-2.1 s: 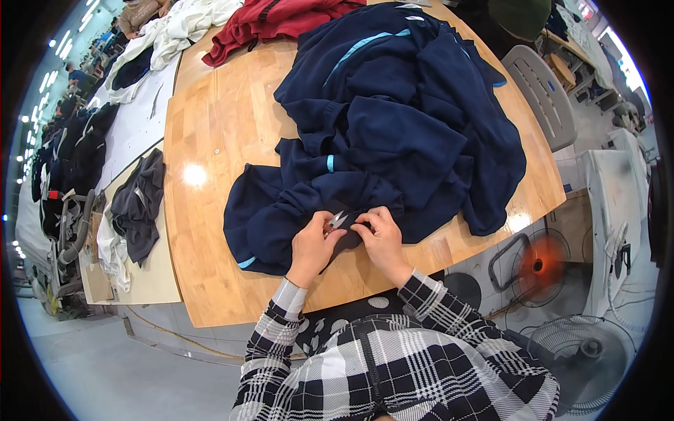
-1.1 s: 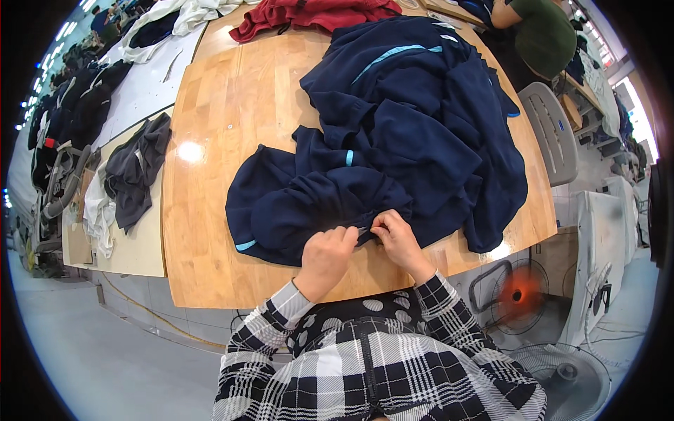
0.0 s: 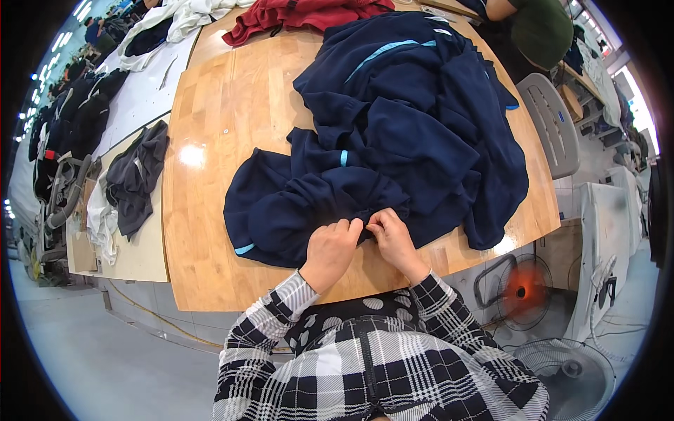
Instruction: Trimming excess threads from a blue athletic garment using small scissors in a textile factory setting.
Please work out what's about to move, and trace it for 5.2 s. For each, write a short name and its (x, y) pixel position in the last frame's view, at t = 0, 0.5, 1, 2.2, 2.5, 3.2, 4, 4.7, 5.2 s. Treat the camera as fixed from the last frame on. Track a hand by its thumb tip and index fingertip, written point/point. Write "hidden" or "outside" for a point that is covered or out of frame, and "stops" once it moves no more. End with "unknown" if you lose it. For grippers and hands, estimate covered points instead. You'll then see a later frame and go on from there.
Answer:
left hand: (352, 235)/(351, 231) (351, 230)/(342, 220) (350, 233)/(342, 220) (361, 226)/(352, 212) (361, 235)/(358, 220) (357, 233)/(358, 223) (357, 236)/(360, 225) (355, 228)/(349, 215) (353, 233)/(347, 219)
right hand: (370, 225)/(374, 224) (392, 260)/(394, 259) (368, 222)/(372, 213) (379, 224)/(382, 221) (381, 221)/(382, 219) (378, 222)/(380, 220) (379, 223)/(381, 221) (377, 234)/(376, 228) (378, 232)/(379, 228)

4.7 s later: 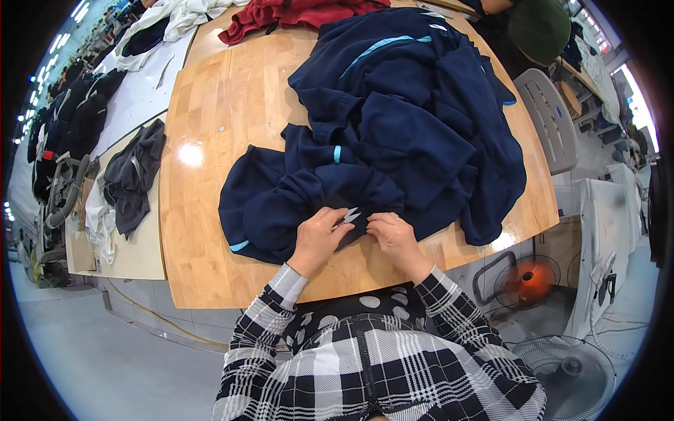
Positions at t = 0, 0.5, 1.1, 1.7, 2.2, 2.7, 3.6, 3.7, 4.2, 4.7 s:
small thread snip scissors: (348, 217) (342, 218) (342, 220) (338, 214) (352, 226) (325, 236) (366, 243) stops
left hand: (351, 225)/(345, 211) (348, 229)/(342, 215) (349, 225)/(340, 216) (347, 221)/(340, 215) (349, 222)/(343, 223) (348, 238)/(351, 240) (365, 234)/(364, 230) (364, 229)/(361, 229) (367, 235)/(364, 227) (367, 238)/(363, 229)
right hand: (373, 230)/(372, 224) (374, 228)/(376, 224) (374, 238)/(375, 235) (377, 219)/(369, 219) (371, 223)/(365, 222) (383, 215)/(376, 215) stops

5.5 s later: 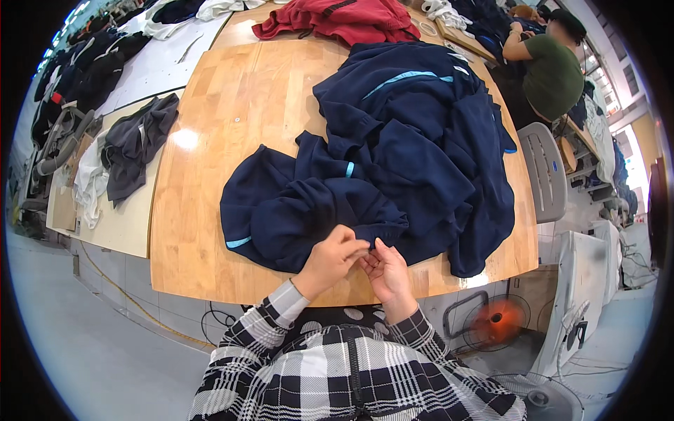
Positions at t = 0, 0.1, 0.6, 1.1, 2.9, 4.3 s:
small thread snip scissors: hidden hidden hidden hidden (351, 240) (339, 233)
left hand: (362, 248)/(361, 243) (366, 254)/(363, 252) (362, 258)/(367, 249) (350, 243)/(350, 234) (354, 254)/(350, 230) (346, 242)/(337, 224)
right hand: (379, 239)/(376, 244) (379, 240)/(376, 245) (384, 240)/(380, 241) (386, 238)/(382, 236) (381, 239)/(379, 238) (384, 241)/(382, 230)

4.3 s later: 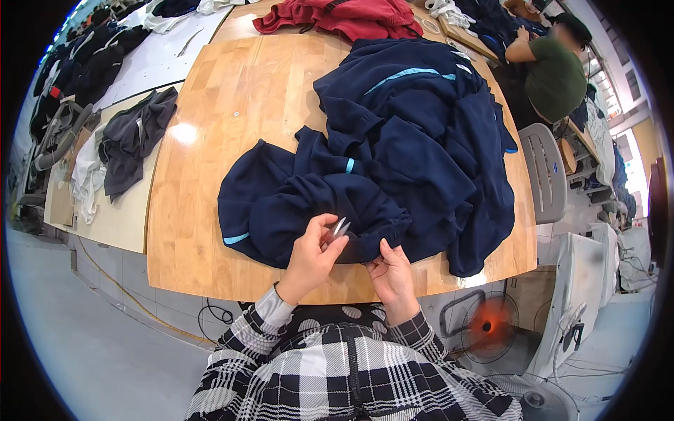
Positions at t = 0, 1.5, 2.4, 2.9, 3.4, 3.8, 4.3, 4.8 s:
small thread snip scissors: (338, 229) (350, 244) (349, 221) (352, 229) (351, 229) (350, 230) (351, 251) (361, 254)
left hand: (346, 239)/(336, 221) (354, 255)/(346, 239) (359, 232)/(354, 230) (358, 233)/(352, 226) (358, 234)/(353, 227) (358, 234)/(353, 225) (348, 264)/(347, 246) (352, 261)/(351, 249)
right hand: (384, 239)/(381, 228) (376, 244)/(383, 223) (378, 242)/(376, 231) (363, 252)/(357, 262) (361, 251)/(355, 262) (369, 252)/(367, 254) (374, 246)/(364, 248) (372, 249)/(362, 251)

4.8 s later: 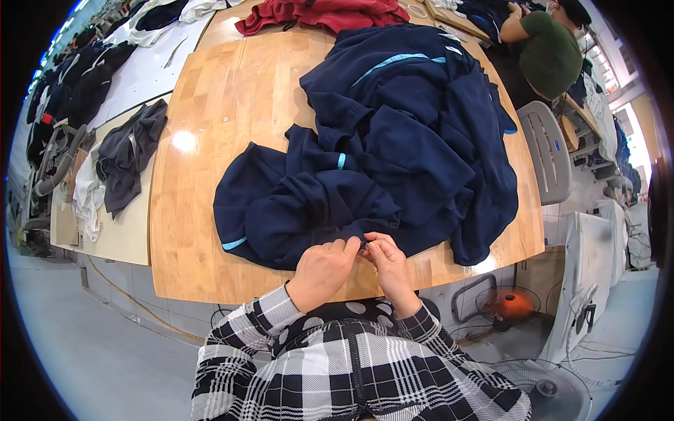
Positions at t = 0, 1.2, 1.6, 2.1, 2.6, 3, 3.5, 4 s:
small thread snip scissors: (360, 249) (358, 244) (360, 245) (352, 235) (344, 226) (343, 237) (354, 251) (335, 224)
left hand: (352, 258)/(350, 246) (349, 250)/(348, 237) (348, 249)/(351, 235) (348, 253)/(353, 240) (352, 239)/(345, 215) (347, 248)/(340, 226) (353, 259)/(347, 245) (346, 236)/(346, 222)
right hand: (372, 243)/(362, 246) (367, 251)/(364, 249) (366, 252)/(364, 250) (366, 252)/(364, 247) (377, 245)/(368, 247) (386, 240)/(376, 245) (385, 240)/(375, 243) (395, 298)/(391, 295)

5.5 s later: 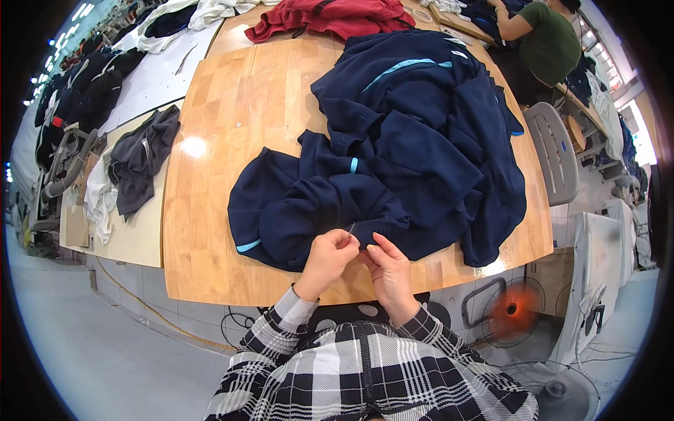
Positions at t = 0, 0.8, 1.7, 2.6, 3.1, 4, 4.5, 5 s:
navy blue athletic garment with light blue trim: (382, 164) (381, 164) (382, 165) (409, 156) (410, 161) (403, 164) (406, 165) (398, 168)
small thread snip scissors: (349, 232) (341, 234) (370, 252) (345, 247) (328, 242) (351, 252) (354, 283) hidden
left hand: (357, 241)/(353, 244) (353, 242)/(354, 241) (370, 244)/(367, 242) (275, 191)/(276, 181) (354, 254)/(351, 229) (360, 253)/(361, 243) (357, 267)/(367, 258) (363, 245)/(359, 238)
right hand: (373, 247)/(372, 234) (377, 247)/(379, 232) (379, 248)/(384, 231) (394, 209)/(402, 181) (363, 235)/(365, 214) (384, 251)/(389, 242) (390, 241)/(382, 239) (382, 247)/(382, 236)

